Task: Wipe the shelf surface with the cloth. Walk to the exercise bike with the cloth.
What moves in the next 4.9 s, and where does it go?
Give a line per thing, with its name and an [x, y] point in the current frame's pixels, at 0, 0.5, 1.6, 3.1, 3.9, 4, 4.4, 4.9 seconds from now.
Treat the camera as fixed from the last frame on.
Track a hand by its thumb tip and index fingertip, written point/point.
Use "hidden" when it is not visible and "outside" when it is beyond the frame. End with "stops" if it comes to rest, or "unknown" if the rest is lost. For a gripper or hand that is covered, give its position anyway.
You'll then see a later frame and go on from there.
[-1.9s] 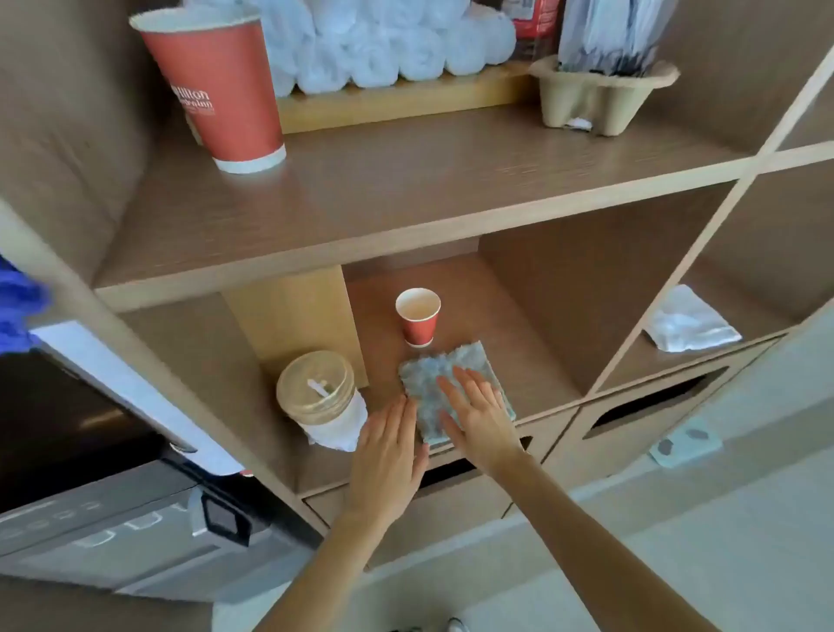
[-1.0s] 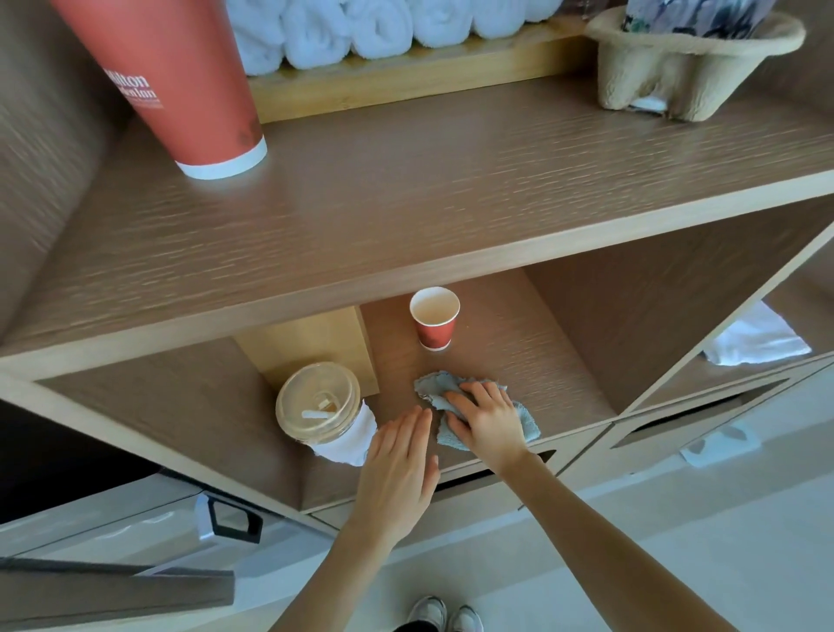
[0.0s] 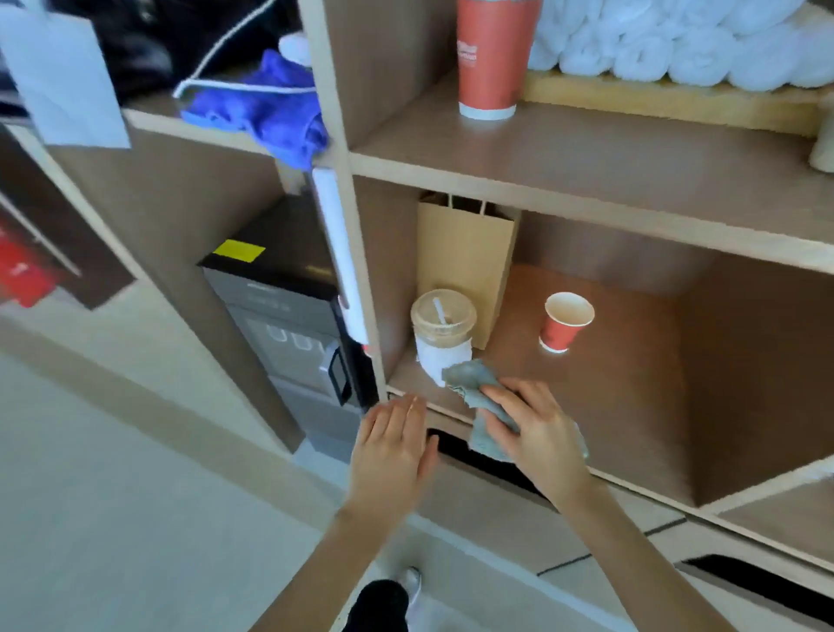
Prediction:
gray-green cleaning cloth: [498, 410] [107, 601] hidden hidden hidden hidden hidden hidden
left hand: [429, 435]/[418, 407] outside unknown
right hand: [491, 407]/[490, 388] [126, 594]/[98, 581] unknown

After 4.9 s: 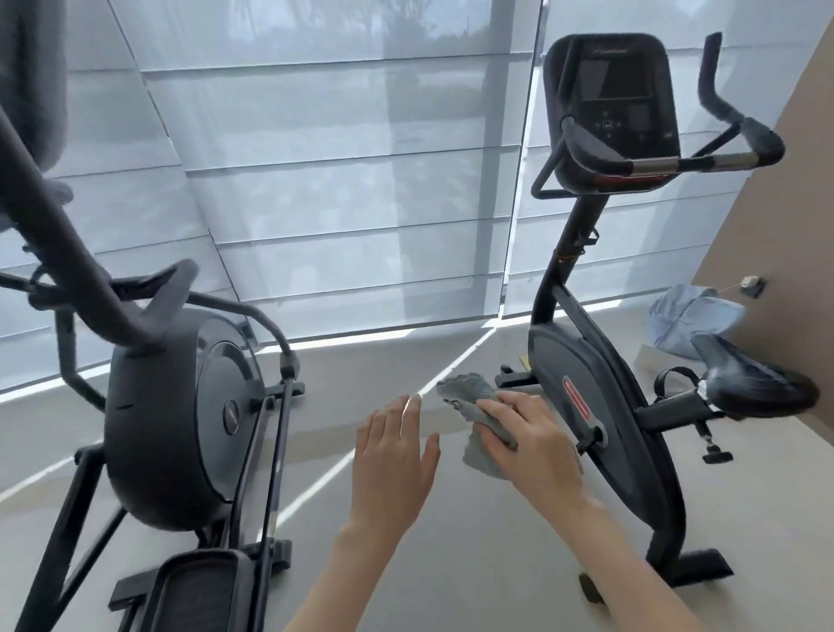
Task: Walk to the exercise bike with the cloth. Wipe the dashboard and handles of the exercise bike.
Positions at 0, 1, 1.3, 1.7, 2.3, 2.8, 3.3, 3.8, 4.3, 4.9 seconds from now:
gray-green cleaning cloth: [483, 420] [439, 208] [444, 191] [470, 164] [523, 131] [541, 49] [581, 49] [572, 45] [573, 46] [567, 49]
left hand: [431, 444]/[413, 408] [415, 208]/[411, 205] [425, 191]/[422, 188] [453, 168]/[451, 160] [515, 128]/[523, 119] [543, 91]/[555, 76] [553, 90]/[565, 75] [555, 89]/[566, 75] [554, 92]/[566, 83] [554, 95]/[565, 86]
right hand: [485, 427]/[487, 405] [439, 212]/[441, 201] [445, 194]/[447, 185] [470, 167]/[473, 159] [521, 130]/[530, 127] [539, 48]/[545, 39] [578, 51]/[585, 43] [567, 44]/[584, 24] [571, 48]/[582, 22] [565, 49]/[577, 22]

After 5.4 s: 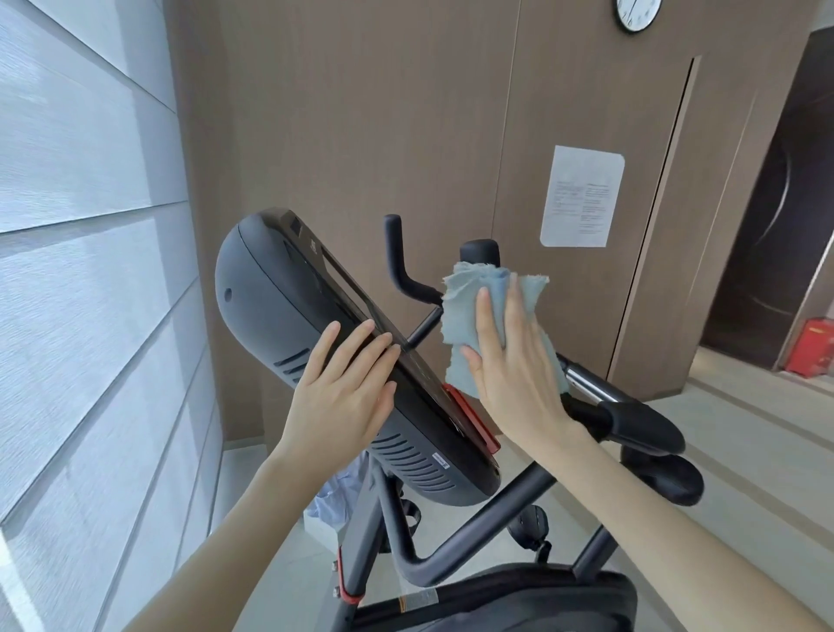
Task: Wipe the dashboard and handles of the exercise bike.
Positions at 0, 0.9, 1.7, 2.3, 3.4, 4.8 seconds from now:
gray-green cleaning cloth: [493, 326] [480, 270] [466, 261] [487, 330] [470, 253] [482, 323]
right hand: [466, 339]/[488, 287] [456, 280]/[458, 233] [459, 265]/[476, 217] [465, 348]/[485, 298] [454, 256]/[461, 249] [464, 326]/[511, 267]

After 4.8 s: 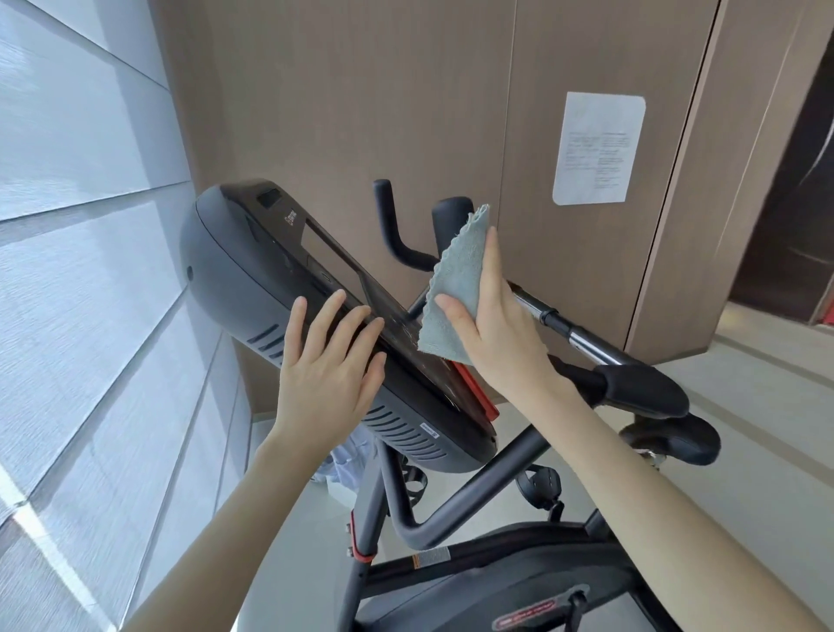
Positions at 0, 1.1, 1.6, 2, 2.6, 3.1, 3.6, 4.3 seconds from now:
gray-green cleaning cloth: [459, 287] [524, 363] [482, 326] [432, 228] [520, 359] [451, 235] [494, 343] [653, 370]
left hand: [373, 341]/[367, 315] [372, 340]/[369, 313] [376, 338]/[370, 317] [376, 342]/[371, 318] [376, 342]/[371, 319] [374, 345]/[368, 320] [377, 346]/[370, 315] [556, 387]/[533, 344]
right hand: [438, 291]/[489, 223] [501, 360]/[519, 331] [491, 289]/[486, 303] [438, 197]/[449, 171] [505, 378]/[526, 334] [439, 226]/[478, 175] [478, 366]/[506, 307] [657, 372]/[642, 328]

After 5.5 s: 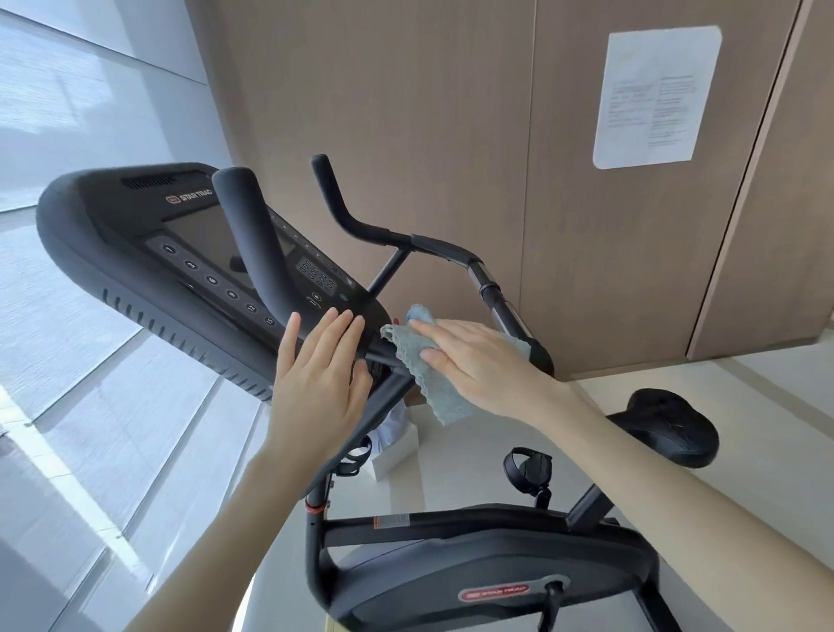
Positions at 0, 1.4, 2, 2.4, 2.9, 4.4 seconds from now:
gray-green cleaning cloth: [440, 365] [520, 374] [326, 331] [373, 351] [524, 361] [454, 347]
left hand: [353, 354]/[352, 323] [427, 393]/[416, 344] [315, 385]/[303, 329] [330, 377]/[320, 325] [409, 384]/[392, 342] [387, 403]/[383, 336]
right hand: [424, 347]/[413, 316] [513, 364]/[484, 340] [319, 349]/[300, 292] [404, 359]/[364, 324] [535, 355]/[498, 335] [447, 339]/[416, 325]

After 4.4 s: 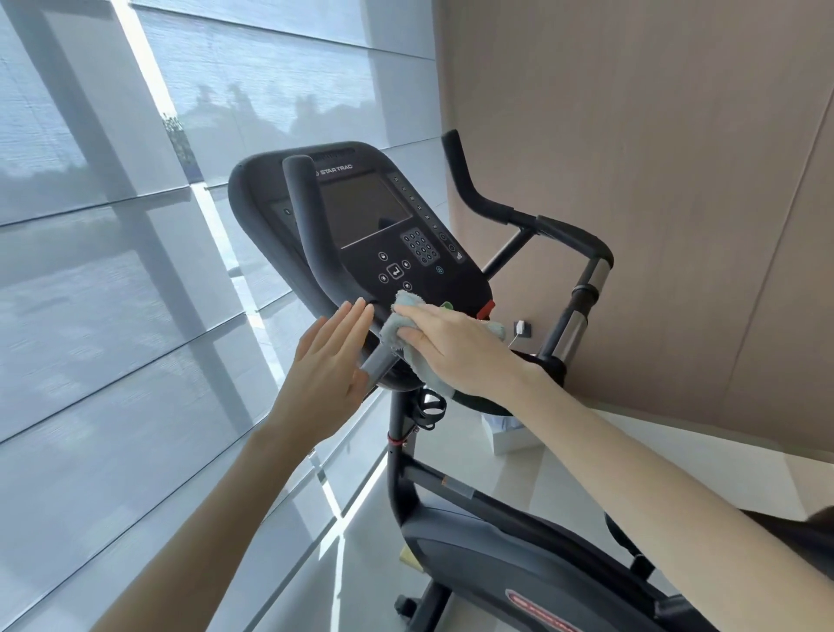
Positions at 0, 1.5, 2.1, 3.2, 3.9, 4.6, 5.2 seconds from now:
gray-green cleaning cloth: [420, 336] [475, 381] [517, 373] [538, 388] [503, 386] [456, 326] [512, 369]
left hand: [350, 364]/[366, 309] [379, 382]/[407, 323] [396, 398]/[428, 339] [420, 412]/[441, 353] [426, 421]/[435, 352] [400, 427]/[411, 342] [416, 409]/[430, 337]
right hand: [401, 326]/[396, 307] [490, 402]/[450, 373] [509, 368]/[496, 340] [550, 403]/[523, 367] [513, 410]/[487, 375] [463, 334]/[437, 296] [524, 379]/[490, 349]

